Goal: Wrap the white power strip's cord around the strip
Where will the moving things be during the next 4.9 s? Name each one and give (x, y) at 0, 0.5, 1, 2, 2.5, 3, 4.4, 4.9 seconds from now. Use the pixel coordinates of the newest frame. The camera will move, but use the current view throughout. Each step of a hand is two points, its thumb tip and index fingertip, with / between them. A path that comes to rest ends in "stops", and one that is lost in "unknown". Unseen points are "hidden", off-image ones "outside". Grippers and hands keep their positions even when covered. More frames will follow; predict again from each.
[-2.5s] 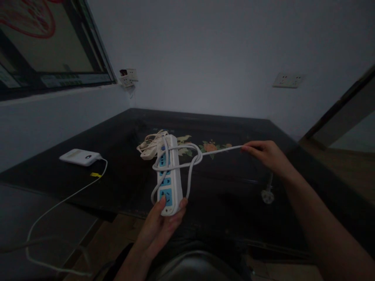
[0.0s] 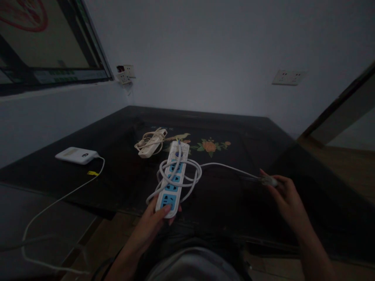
white power strip with blue sockets and cord: (173, 178) (172, 181) (182, 180) (191, 184) (196, 178) (210, 169) (195, 184) (204, 189)
left hand: (172, 203)/(174, 197) (161, 197)/(171, 202) (177, 208)/(187, 213) (187, 216)/(191, 199) (194, 213)/(193, 194) unknown
right hand: (266, 184)/(270, 180) (236, 204)/(240, 191) (202, 229)/(208, 208) (212, 217)/(208, 217) (195, 231)/(190, 225) (124, 189)/(120, 158) (197, 149)/(188, 153) unknown

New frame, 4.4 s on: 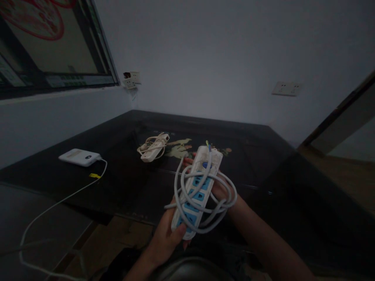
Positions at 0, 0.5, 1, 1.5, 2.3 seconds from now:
white power strip with blue sockets and cord: (197, 190) (206, 195) (181, 177) (180, 176) (180, 171)
left hand: (187, 222)/(189, 202) (181, 226)/(193, 209) (166, 200)/(170, 192) (172, 197)/(172, 195) (171, 189)/(175, 195)

